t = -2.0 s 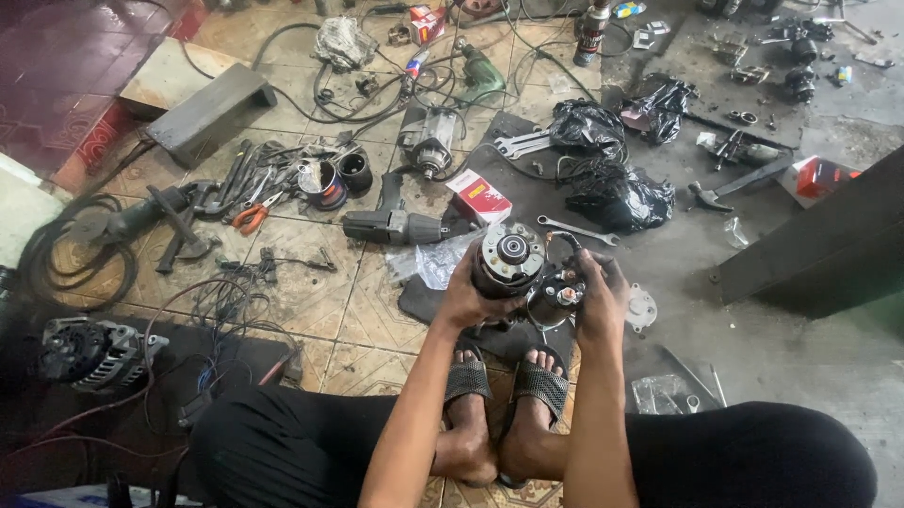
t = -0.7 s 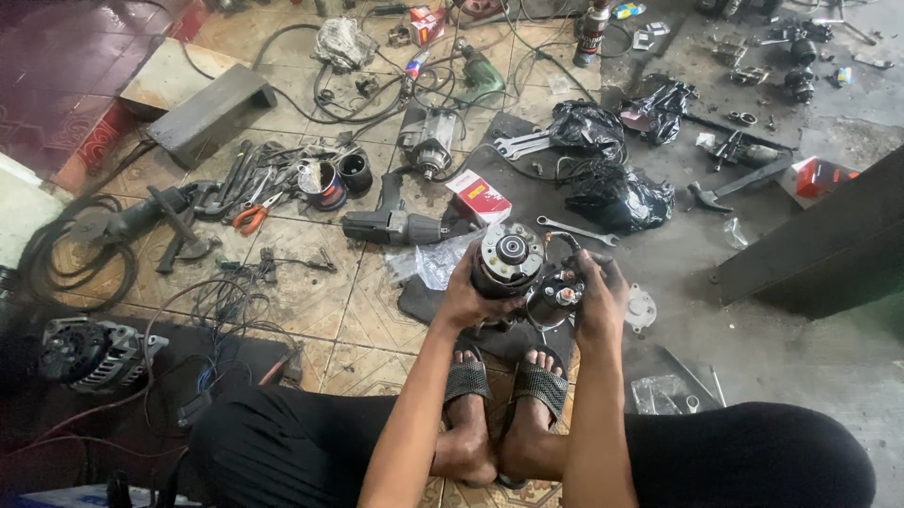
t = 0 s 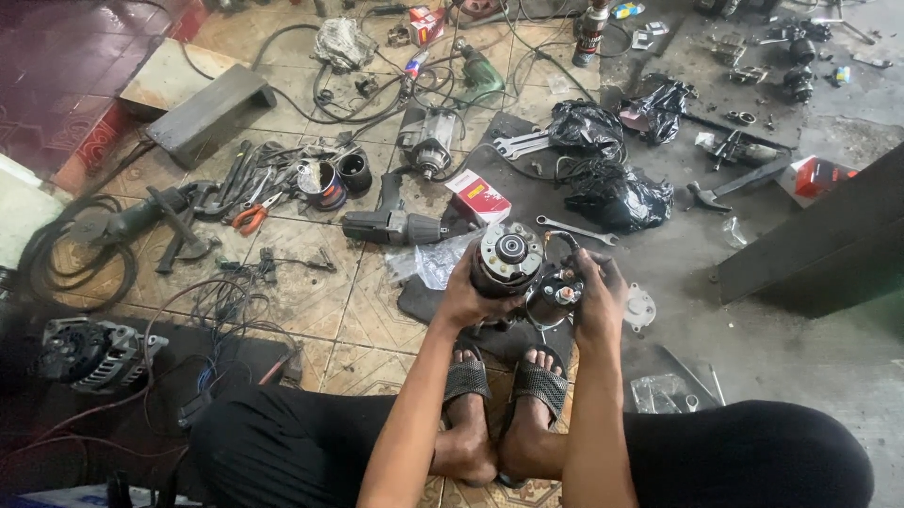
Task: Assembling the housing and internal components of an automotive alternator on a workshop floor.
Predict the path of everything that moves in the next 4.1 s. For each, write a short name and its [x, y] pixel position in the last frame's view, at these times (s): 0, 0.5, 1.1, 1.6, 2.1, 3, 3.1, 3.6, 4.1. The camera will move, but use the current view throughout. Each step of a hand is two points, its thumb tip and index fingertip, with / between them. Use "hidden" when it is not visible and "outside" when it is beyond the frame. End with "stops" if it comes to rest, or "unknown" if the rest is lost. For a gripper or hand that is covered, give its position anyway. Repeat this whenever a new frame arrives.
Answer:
starter motor assembly with solenoid: [518, 268] [519, 270] [518, 268] [522, 267] [524, 271] [528, 254] [530, 259] [540, 260] [532, 263]
left hand: [524, 304]/[502, 242] [525, 308]/[500, 248] [529, 310]/[510, 246] [532, 313]/[508, 241] [502, 268]/[515, 212] [534, 273]/[501, 198] [534, 270]/[520, 214] [557, 282]/[519, 215] [549, 280]/[517, 231]
right hand: [582, 251]/[579, 254] [584, 250]/[579, 256] [589, 252]/[586, 256] [588, 250]/[579, 262] [586, 257]/[583, 264] [558, 92]/[575, 64] [586, 131]/[606, 107] [646, 158]/[643, 140] [651, 165]/[672, 166]

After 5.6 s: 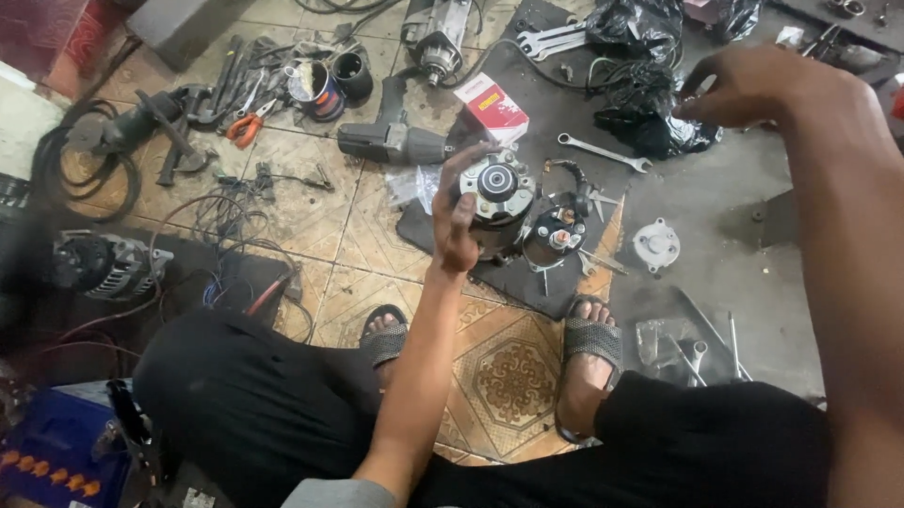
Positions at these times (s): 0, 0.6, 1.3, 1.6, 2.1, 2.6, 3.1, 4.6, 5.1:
left hand: [469, 196]/[484, 150] [469, 196]/[482, 151] [470, 195]/[484, 153] [469, 196]/[483, 152] [467, 195]/[489, 152] [469, 196]/[489, 152] [468, 194]/[488, 148] [482, 206]/[482, 158] [486, 213]/[486, 155]
right hand: [678, 112]/[689, 99] [653, 125]/[665, 92] [623, 141]/[651, 130] [623, 142]/[647, 121] [628, 137]/[636, 119] [637, 138]/[641, 121] [631, 140]/[641, 121] [635, 140]/[664, 135] [535, 160]/[542, 132]

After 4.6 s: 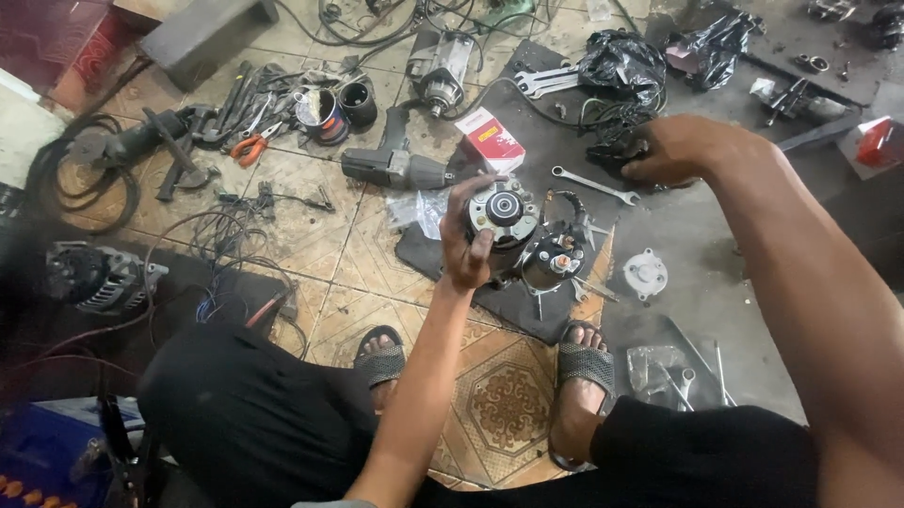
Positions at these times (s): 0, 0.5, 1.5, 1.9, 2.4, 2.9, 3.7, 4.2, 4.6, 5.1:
starter motor assembly with solenoid: [513, 229] [512, 226] [510, 222] [507, 216] [506, 216] [511, 225] [509, 220] [504, 218] [491, 221] [497, 223]
round silver metal end cover: [646, 272] [646, 272] [646, 272] [646, 272] [646, 272] [646, 272] [626, 277] [637, 165] [566, 201] [581, 178]
left hand: [488, 228]/[488, 184] [493, 235]/[493, 182] [498, 237]/[488, 182] [495, 232]/[488, 175] [501, 217]/[481, 173] [505, 242]/[492, 181] [506, 243]/[490, 184] [501, 236]/[482, 183] [508, 238]/[480, 183] [510, 233]/[482, 182]
right hand: [627, 173]/[654, 169] [540, 187]/[544, 163] [504, 182]/[522, 198] [508, 201]/[515, 191] [525, 225]/[525, 168] [521, 218]/[528, 170] [612, 292]/[624, 259] [697, 134]/[612, 115] [640, 170]/[541, 130] [644, 163]/[578, 110]

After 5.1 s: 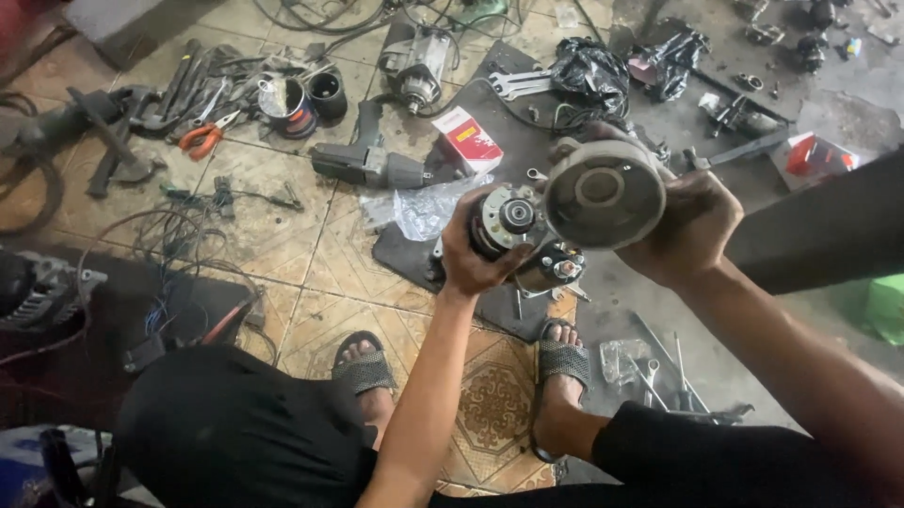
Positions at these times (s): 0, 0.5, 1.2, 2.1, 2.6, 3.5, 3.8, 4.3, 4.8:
starter motor assembly with solenoid: [511, 233] [506, 231] [504, 230] [497, 253] [520, 256] [536, 253] [534, 254] [535, 253] [517, 253]
round silver metal end cover: [603, 192] [594, 217] [594, 209] [533, 197] [521, 214] [539, 217] [541, 219] [547, 219] [554, 224]
left hand: [526, 244]/[495, 191] [537, 241]/[503, 191] [529, 252]/[505, 193] [446, 222]/[491, 189] [548, 282]/[504, 175] [529, 272]/[504, 174] [533, 268]/[506, 176] [538, 270]/[501, 179] [541, 284]/[472, 163]
right hand: [677, 183]/[602, 126] [649, 209]/[567, 158] [649, 196]/[574, 147] [503, 237]/[518, 157] [501, 209]/[516, 179] [539, 197]/[540, 172] [539, 197]/[541, 171] [542, 199]/[544, 168] [542, 283]/[503, 155]

